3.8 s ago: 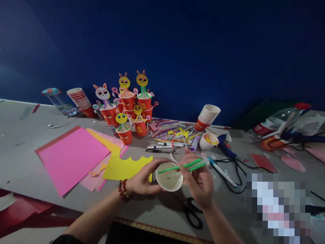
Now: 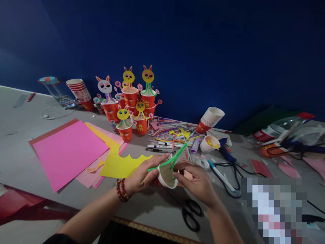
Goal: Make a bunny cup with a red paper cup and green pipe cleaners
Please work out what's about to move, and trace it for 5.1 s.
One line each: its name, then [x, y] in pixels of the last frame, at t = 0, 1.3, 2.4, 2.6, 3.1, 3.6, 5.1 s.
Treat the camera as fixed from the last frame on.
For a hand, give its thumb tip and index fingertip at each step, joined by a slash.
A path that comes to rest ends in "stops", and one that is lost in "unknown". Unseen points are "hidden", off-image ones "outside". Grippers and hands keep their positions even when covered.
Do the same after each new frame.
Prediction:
red paper cup: [167, 176] [166, 184] [156, 167] [155, 166] [157, 166] [167, 173] [168, 170]
bundle of green bendy straws: [174, 158] [181, 162] [166, 143] [165, 143] [166, 144] [181, 160] [177, 153]
left hand: [158, 173]/[167, 156] [164, 177]/[172, 163] [151, 158]/[154, 146] [149, 157]/[154, 145] [151, 159]/[156, 148] [164, 180]/[166, 153] [160, 171]/[163, 151]
right hand: [173, 171]/[173, 173] [178, 163]/[177, 165] [174, 171]/[180, 179] [174, 171]/[178, 179] [176, 172]/[181, 180] [176, 168]/[175, 161] [170, 174]/[168, 157]

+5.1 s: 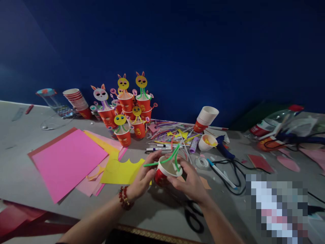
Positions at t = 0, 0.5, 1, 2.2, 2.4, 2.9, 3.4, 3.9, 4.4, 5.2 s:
red paper cup: [167, 171] [164, 173] [170, 179] [179, 183] [180, 186] [175, 175] [178, 180] [178, 179] [178, 174] [181, 179]
bundle of green bendy straws: [174, 154] [174, 152] [177, 154] [180, 149] [180, 149] [175, 145] [179, 145] [177, 145] [175, 144] [178, 142]
left hand: [158, 173]/[161, 153] [160, 169]/[163, 160] [168, 177]/[170, 164] [185, 146]/[178, 145] [183, 142]/[177, 145] [177, 136]/[174, 141] [181, 142]/[176, 140] [179, 140]/[174, 141] [178, 136]/[172, 140] [180, 138]/[174, 138]
right hand: [169, 175]/[167, 158] [178, 162]/[175, 155] [176, 168]/[173, 156] [178, 153]/[180, 154] [179, 153]/[179, 154] [175, 146]/[179, 151] [177, 147]/[182, 150] [175, 147]/[182, 150] [174, 146]/[181, 149] [176, 144]/[182, 148]

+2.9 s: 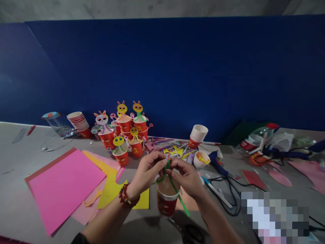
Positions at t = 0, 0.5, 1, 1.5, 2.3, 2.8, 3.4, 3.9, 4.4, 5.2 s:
red paper cup: [167, 199] [169, 204] [170, 203] [170, 197] [173, 202] [170, 199] [170, 196] [174, 187] [166, 171] [169, 176]
bundle of green bendy straws: [167, 169] [169, 169] [169, 168] [168, 167] [169, 165] [167, 165] [167, 166] [178, 161] [161, 143] [166, 147]
left hand: [168, 161]/[166, 165] [170, 167]/[167, 164] [169, 164]/[166, 164] [169, 160]/[164, 162] [170, 162]/[166, 161] [171, 161]/[166, 160] [170, 160]/[166, 161] [176, 191]/[179, 167] [163, 167]/[165, 150] [166, 172]/[165, 152]
right hand: [166, 170]/[171, 174] [168, 171]/[173, 172] [167, 170]/[173, 172] [166, 169]/[173, 171] [168, 167]/[174, 170] [167, 167]/[173, 169] [166, 167]/[171, 168] [178, 162]/[180, 161] [261, 198]/[254, 188] [237, 191]/[232, 184]

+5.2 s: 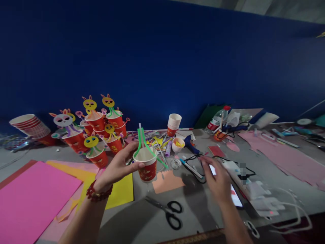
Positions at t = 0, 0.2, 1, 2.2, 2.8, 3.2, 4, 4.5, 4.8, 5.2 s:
red paper cup: [146, 165] [145, 171] [145, 170] [151, 170] [152, 169] [153, 172] [151, 164] [150, 167] stops
bundle of green bendy straws: [141, 139] [145, 144] [146, 149] [148, 147] [151, 144] [152, 145] [160, 139] stops
left hand: [142, 163]/[142, 144] [140, 170]/[141, 149] [144, 173]/[149, 154] [149, 170]/[152, 153] [151, 168]/[151, 152] [151, 170]/[151, 152] [147, 162]/[150, 145] [149, 167]/[154, 154] [150, 170]/[153, 156] [148, 167]/[155, 157]
right hand: [203, 164]/[200, 159] [167, 160]/[162, 150] [145, 155]/[148, 158] [147, 154]/[148, 155] [150, 151]/[157, 156] [150, 152]/[156, 156] [156, 143]/[159, 148] stops

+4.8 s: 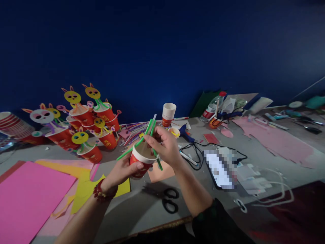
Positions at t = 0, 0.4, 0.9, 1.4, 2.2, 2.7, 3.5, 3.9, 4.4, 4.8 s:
red paper cup: [142, 161] [141, 160] [141, 160] [141, 161] [139, 161] [130, 155] [119, 159] [113, 165] [134, 181] [139, 185]
bundle of green bendy straws: [150, 130] [149, 129] [147, 130] [146, 131] [146, 131] [127, 123] [115, 125] [109, 132] [135, 151] [142, 157]
left hand: [141, 163]/[146, 148] [139, 160]/[147, 149] [138, 158]/[141, 141] [142, 165]/[141, 140] [141, 163]/[142, 141] [125, 152]/[128, 138] [114, 153]/[118, 143] [109, 159]/[115, 149] [131, 176]/[135, 171] [136, 183]/[141, 171]
right hand: [144, 136]/[149, 140] [146, 138]/[149, 140] [144, 138]/[147, 141] [143, 140]/[146, 142] [142, 142]/[144, 142] [159, 151]/[155, 145] [221, 179]/[217, 171] [221, 179]/[224, 171] [163, 180]/[159, 176] [153, 173]/[148, 170]

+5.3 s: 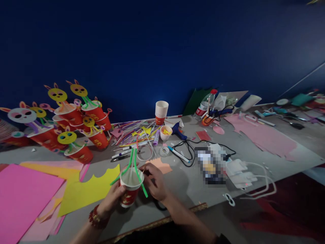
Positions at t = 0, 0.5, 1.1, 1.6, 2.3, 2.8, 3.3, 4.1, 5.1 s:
red paper cup: [131, 187] [130, 188] [131, 187] [128, 187] [130, 188] [129, 188] [130, 189] [132, 189] [138, 194]
bundle of green bendy straws: [134, 158] [133, 158] [132, 156] [129, 155] [132, 156] [132, 157] [132, 157] [136, 159] [145, 169]
left hand: [125, 184]/[132, 170] [125, 184]/[134, 177] [126, 180]/[134, 172] [124, 179]/[132, 176] [127, 181]/[135, 180] [126, 180]/[135, 181] [127, 181]/[135, 181] [129, 183]/[138, 183] [134, 200]/[142, 177]
right hand: [143, 176]/[138, 172] [143, 176]/[140, 177] [141, 176]/[139, 180] [152, 183]/[146, 178] [217, 190]/[215, 181] [217, 187]/[214, 179] [219, 183]/[217, 176] [222, 180]/[218, 173] [220, 178]/[218, 171]

